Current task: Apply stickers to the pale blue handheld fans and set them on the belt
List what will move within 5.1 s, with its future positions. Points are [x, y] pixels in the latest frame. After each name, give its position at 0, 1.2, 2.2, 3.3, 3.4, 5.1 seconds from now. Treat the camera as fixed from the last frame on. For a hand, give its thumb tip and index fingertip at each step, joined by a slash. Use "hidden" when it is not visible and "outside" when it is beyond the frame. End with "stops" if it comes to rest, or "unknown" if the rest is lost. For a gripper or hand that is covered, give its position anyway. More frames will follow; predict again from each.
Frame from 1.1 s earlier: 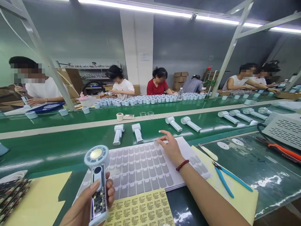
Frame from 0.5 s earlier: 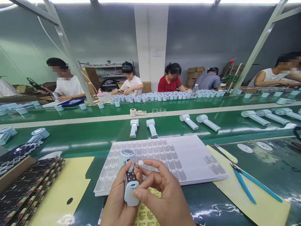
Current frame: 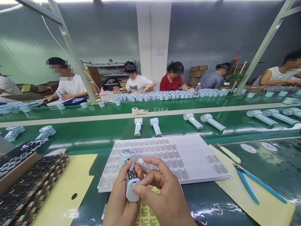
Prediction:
pale blue handheld fan: [131, 175] [137, 179] [145, 182] [139, 176] [139, 175] [120, 128]
pale blue handheld fan: [44, 134] [44, 134] [44, 134] [44, 134] [44, 134] [84, 125]
gray sticker: [133, 191] [138, 197] hidden hidden hidden hidden
clear printed label: hidden hidden [182, 189] [143, 199] [143, 199] hidden
left hand: [134, 163]/[134, 163] [139, 166]/[141, 164] [157, 190]/[153, 179] [135, 165]/[143, 162] [138, 168]/[143, 162] [90, 119]/[92, 119]
right hand: [135, 191]/[142, 164] [146, 203]/[160, 153] [186, 184]/[188, 191] [146, 191]/[148, 195] [146, 190]/[148, 194] [177, 145]/[175, 137]

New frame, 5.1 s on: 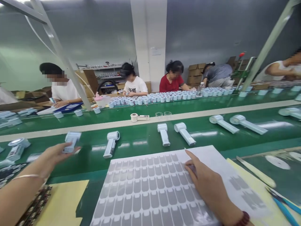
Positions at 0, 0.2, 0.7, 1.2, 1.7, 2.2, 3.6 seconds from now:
pale blue handheld fan: [71, 141] [77, 139] outside outside outside outside outside
gray sticker: hidden [187, 163] outside outside outside outside hidden
left hand: [79, 134]/[82, 133] [81, 154]/[86, 138] [136, 208]/[139, 195] [135, 211]/[134, 213] [133, 212]/[131, 216] [133, 217]/[131, 223] outside/[153, 221]
right hand: [189, 164]/[185, 152] [193, 162]/[191, 150] outside/[173, 205] outside outside outside/[148, 218] outside

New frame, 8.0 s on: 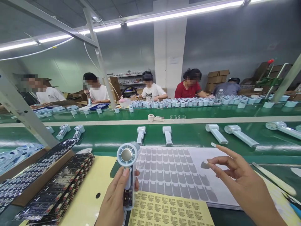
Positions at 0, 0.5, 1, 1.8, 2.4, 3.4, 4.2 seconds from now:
pale blue handheld fan: [128, 173] [139, 184] [141, 188] [141, 196] [142, 194] [162, 204] [158, 191]
gray sticker: [205, 165] hidden hidden [146, 225] [147, 217] hidden hidden
clear printed label: hidden hidden hidden hidden hidden outside [163, 218]
left hand: [128, 169]/[134, 171] [139, 178]/[147, 176] [143, 184]/[149, 180] [145, 178]/[148, 177] [144, 179]/[147, 181] [180, 212]/[168, 193] [155, 178]/[158, 175]

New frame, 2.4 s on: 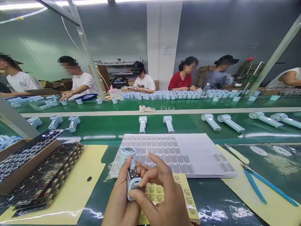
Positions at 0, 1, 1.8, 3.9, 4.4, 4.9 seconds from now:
pale blue handheld fan: [131, 172] [148, 178] [145, 169] [138, 121] stops
pale blue handheld fan: [74, 123] [74, 123] [74, 123] [100, 110] [136, 152] [136, 169]
gray sticker: hidden hidden hidden [185, 162] [178, 176] [142, 186]
clear printed label: hidden [191, 196] [149, 187] hidden hidden hidden
left hand: [133, 161]/[136, 161] [163, 183]/[155, 171] [143, 159]/[146, 157] [106, 114]/[106, 112] [136, 149]/[141, 145] [141, 157]/[143, 157]
right hand: [136, 190]/[146, 155] [193, 188]/[194, 196] [148, 185]/[151, 188] [189, 160]/[190, 151] [184, 167]/[184, 154] [144, 184]/[152, 163]

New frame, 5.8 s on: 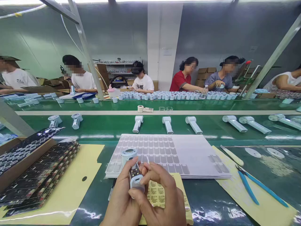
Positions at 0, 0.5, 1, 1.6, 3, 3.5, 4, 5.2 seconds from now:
pale blue handheld fan: [133, 171] [148, 179] [153, 178] [147, 167] [129, 119] [134, 120] stops
pale blue handheld fan: [77, 120] [77, 120] [77, 120] [77, 120] [77, 120] [91, 113] [110, 104] [133, 170]
gray sticker: hidden hidden hidden hidden hidden hidden [188, 174] [135, 186]
clear printed label: hidden hidden [185, 201] [147, 192] hidden hidden hidden hidden
left hand: [137, 160]/[136, 163] [158, 181]/[153, 174] [162, 187]/[153, 177] [141, 159]/[143, 156] [123, 118]/[121, 120] unknown
right hand: [138, 188]/[148, 164] [187, 172]/[186, 176] [188, 197]/[190, 204] [146, 187]/[150, 191] unknown

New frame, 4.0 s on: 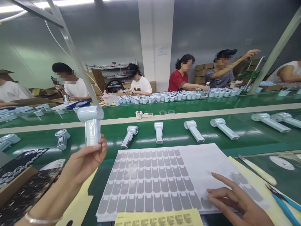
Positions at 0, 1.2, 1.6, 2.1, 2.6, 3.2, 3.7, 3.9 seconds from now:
pale blue handheld fan: [92, 126] outside outside outside outside outside outside [143, 225]
gray sticker: [206, 203] outside outside outside hidden hidden hidden hidden
left hand: [99, 148]/[101, 136] [141, 200]/[137, 200] [140, 200]/[137, 201] [147, 209]/[145, 207] outside/[157, 215] [164, 224]/[160, 218] [139, 192]/[144, 184] [139, 188]/[145, 180]
right hand: [214, 194]/[210, 176] outside/[150, 215] outside/[147, 213] outside/[158, 188] outside outside outside outside

